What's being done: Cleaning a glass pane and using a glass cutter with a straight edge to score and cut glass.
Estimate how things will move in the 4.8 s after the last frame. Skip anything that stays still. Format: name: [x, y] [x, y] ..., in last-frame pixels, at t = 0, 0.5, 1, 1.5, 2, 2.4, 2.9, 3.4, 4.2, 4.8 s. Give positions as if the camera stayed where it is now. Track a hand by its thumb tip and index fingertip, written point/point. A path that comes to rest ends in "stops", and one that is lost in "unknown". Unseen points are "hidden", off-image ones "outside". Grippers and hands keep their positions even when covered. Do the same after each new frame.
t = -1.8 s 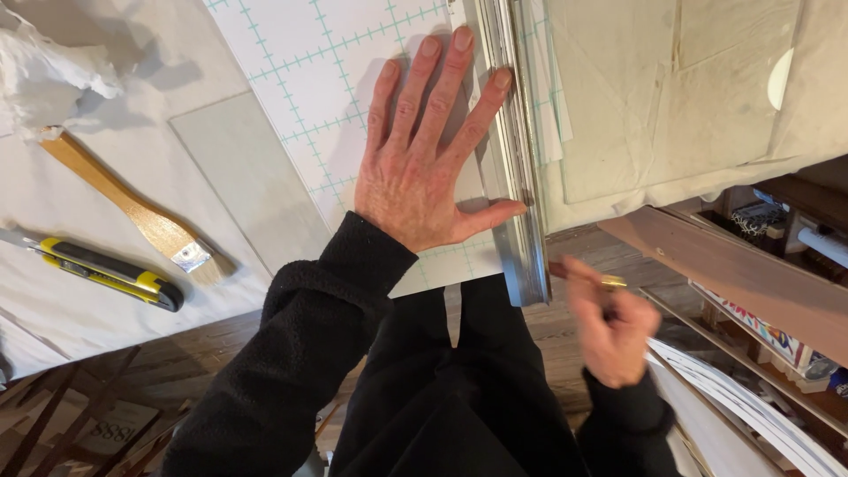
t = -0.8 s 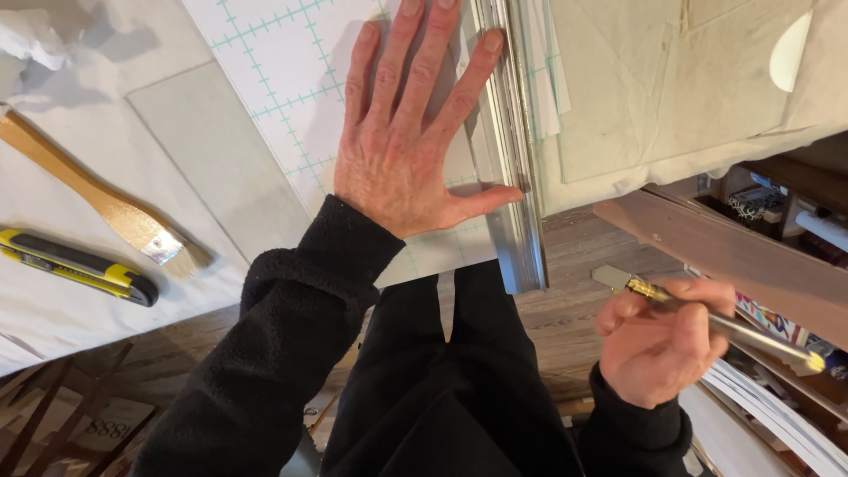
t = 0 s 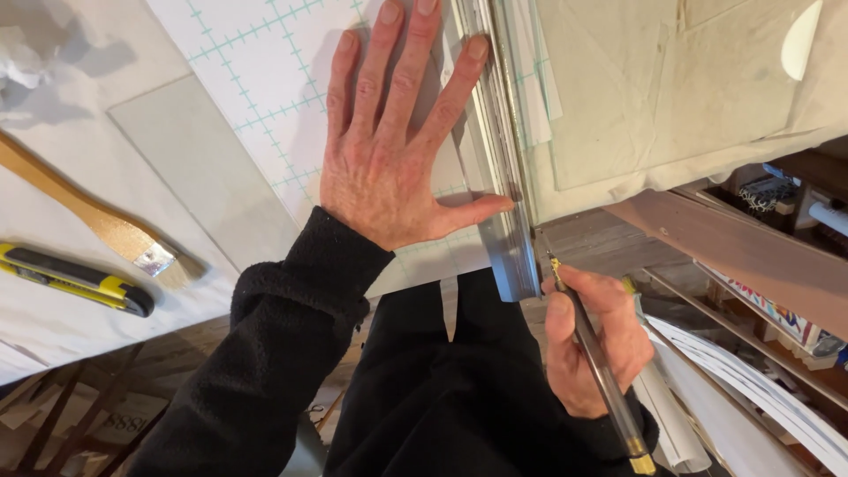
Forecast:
glass cutter with brass ends: [595, 352] [588, 333] [594, 320] [588, 322] [585, 326] [587, 199] [551, 116] [553, 96] stops
left hand: [500, 210]/[474, 50] [514, 202]/[476, 46] [520, 198]/[473, 45] [516, 200]/[473, 46] [515, 203]/[474, 45] [517, 216]/[482, 55] [513, 191]/[484, 47] [521, 178]/[490, 46] stops
right hand: [552, 292]/[572, 271] [549, 275]/[573, 256] [549, 277]/[578, 255] [544, 277]/[572, 257] [545, 274]/[570, 257] [550, 125]/[569, 87] [517, 60]/[537, 19] [514, 52]/outside [519, 53]/[541, 12] [513, 54]/[537, 6]

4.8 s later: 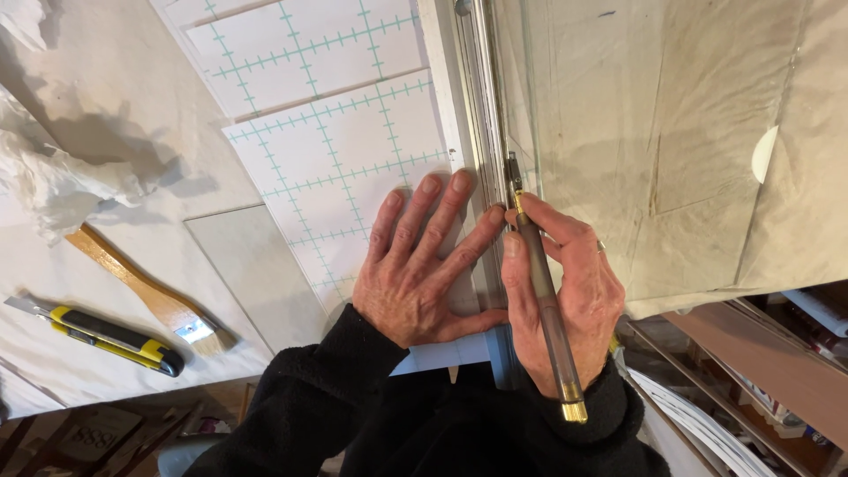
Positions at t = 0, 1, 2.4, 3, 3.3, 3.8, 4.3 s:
glass cutter with brass ends: [543, 284] [559, 318] [547, 370] [539, 365] stops
left hand: [516, 314]/[494, 208] [512, 315]/[494, 207] [507, 315]/[483, 198] [501, 319]/[477, 201] [500, 316]/[480, 198] stops
right hand: [511, 239]/[533, 204] [523, 263]/[543, 228] [512, 312]/[534, 288] [508, 311]/[532, 292] [507, 310]/[531, 284] stops

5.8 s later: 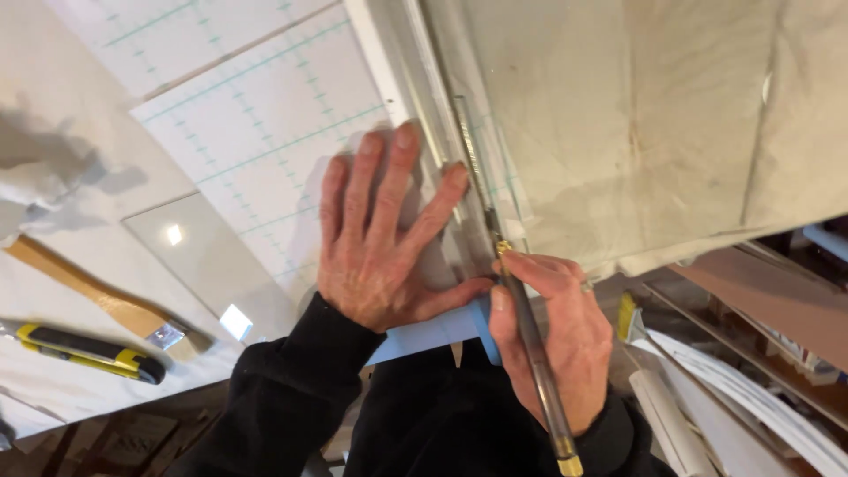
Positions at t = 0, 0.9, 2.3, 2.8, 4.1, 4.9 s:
glass cutter with brass ends: [530, 338] [500, 252] [567, 438] [559, 427] stops
left hand: [496, 282]/[458, 170] [479, 287]/[448, 173] [489, 292]/[447, 167] stops
right hand: [502, 285]/[518, 253] [469, 196]/[485, 167] [541, 386]/[558, 364] [529, 375]/[545, 358] [529, 373]/[539, 353] [529, 371]/[541, 349]

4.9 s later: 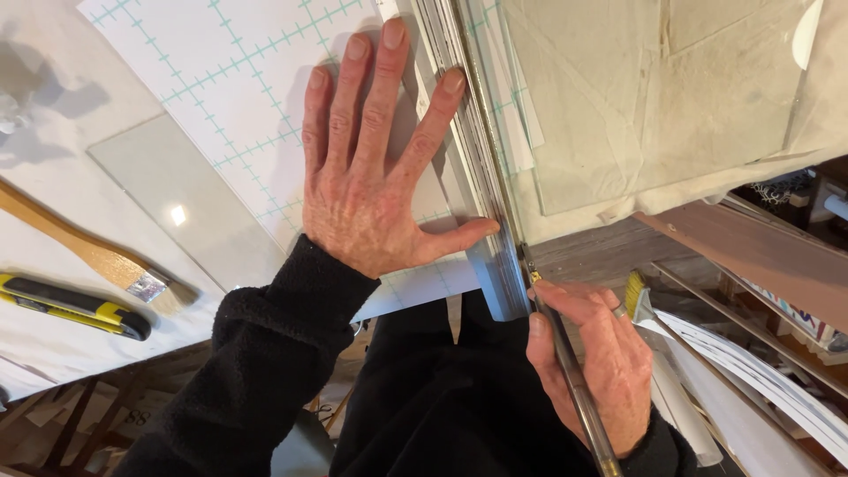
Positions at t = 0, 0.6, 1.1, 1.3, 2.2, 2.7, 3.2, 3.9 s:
glass cutter with brass ends: [568, 363] [572, 354] [564, 360] [564, 361] [563, 352] [543, 270] [524, 243] [528, 239]
left hand: [494, 225]/[450, 79] [491, 223]/[447, 80] [492, 226]/[449, 79] [493, 226]/[452, 80] [492, 222]/[450, 73] [491, 221]/[449, 72] [487, 213]/[450, 72] [486, 208]/[452, 67]
right hand: [536, 313]/[549, 287] [536, 306]/[552, 280] [532, 310]/[552, 287] [531, 309]/[552, 286] [529, 301]/[548, 274] [500, 208]/[534, 180] [483, 189]/[511, 156] [491, 182]/[510, 138]

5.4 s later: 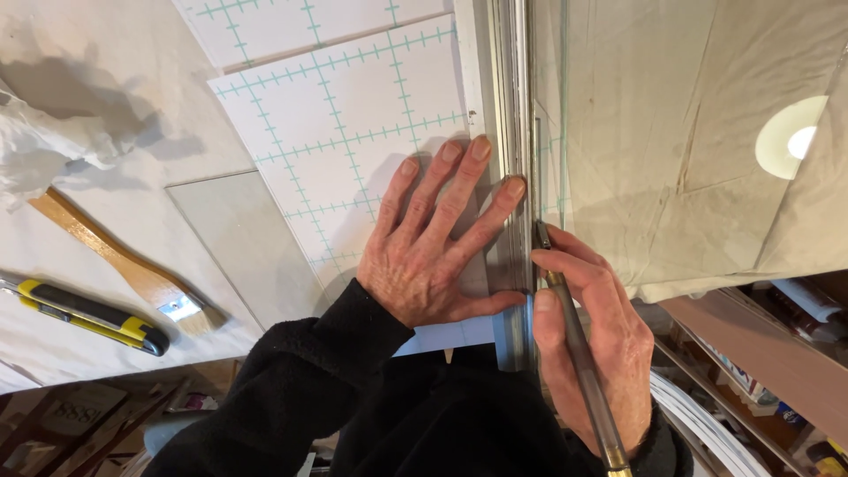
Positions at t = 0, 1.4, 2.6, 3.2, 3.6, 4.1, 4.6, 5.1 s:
glass cutter with brass ends: [579, 348] [578, 260] [569, 266] [608, 423] [599, 430] [597, 426] [593, 435] [625, 464]
left hand: [525, 302]/[517, 183] [524, 298]/[515, 181] [526, 287]/[515, 180] [536, 292]/[514, 161] [539, 289]/[517, 158] [536, 288]/[516, 157] [540, 299]/[522, 172] [536, 300]/[513, 160]
right hand: [540, 288]/[545, 253] [543, 199]/[569, 162] [535, 202]/[569, 173] [586, 383]/[610, 367] [572, 386]/[599, 376] [569, 372]/[592, 358] [565, 384]/[584, 361] [593, 410]/[609, 373]

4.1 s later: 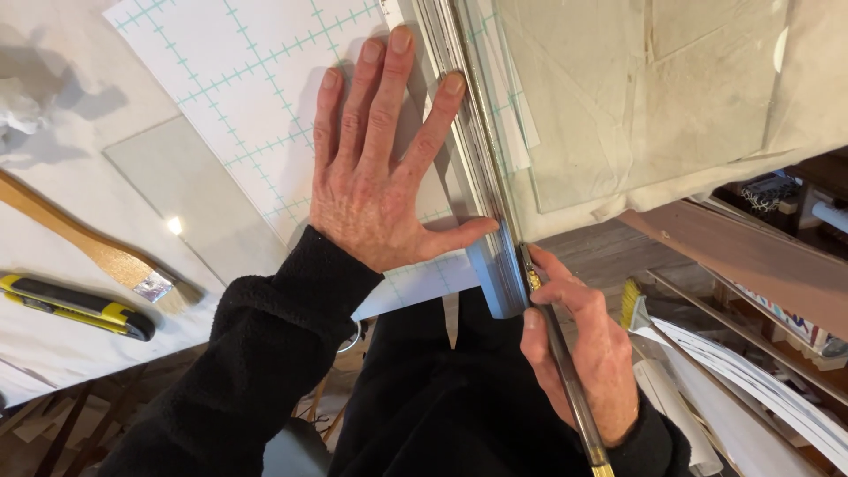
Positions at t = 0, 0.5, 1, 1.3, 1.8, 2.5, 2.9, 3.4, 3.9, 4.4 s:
glass cutter with brass ends: [563, 358] [561, 369] [593, 393] [568, 387] [559, 368] [557, 113] [546, 105] [588, 414] [586, 416] [567, 380]
left hand: [493, 224]/[451, 77] [498, 235]/[448, 81] [495, 236]/[440, 72] [495, 234]/[434, 67] [500, 235]/[438, 66] [500, 244]/[454, 72] [499, 239]/[456, 70] [509, 232]/[454, 64] stops
right hand: [533, 307]/[554, 289] [529, 319]/[546, 293] [555, 339]/[568, 298] [530, 339]/[541, 299] [525, 321]/[526, 282] [490, 64]/[490, 39] [484, 64]/[472, 44] [544, 360]/[540, 328] [542, 364]/[548, 329] [528, 333]/[533, 302]

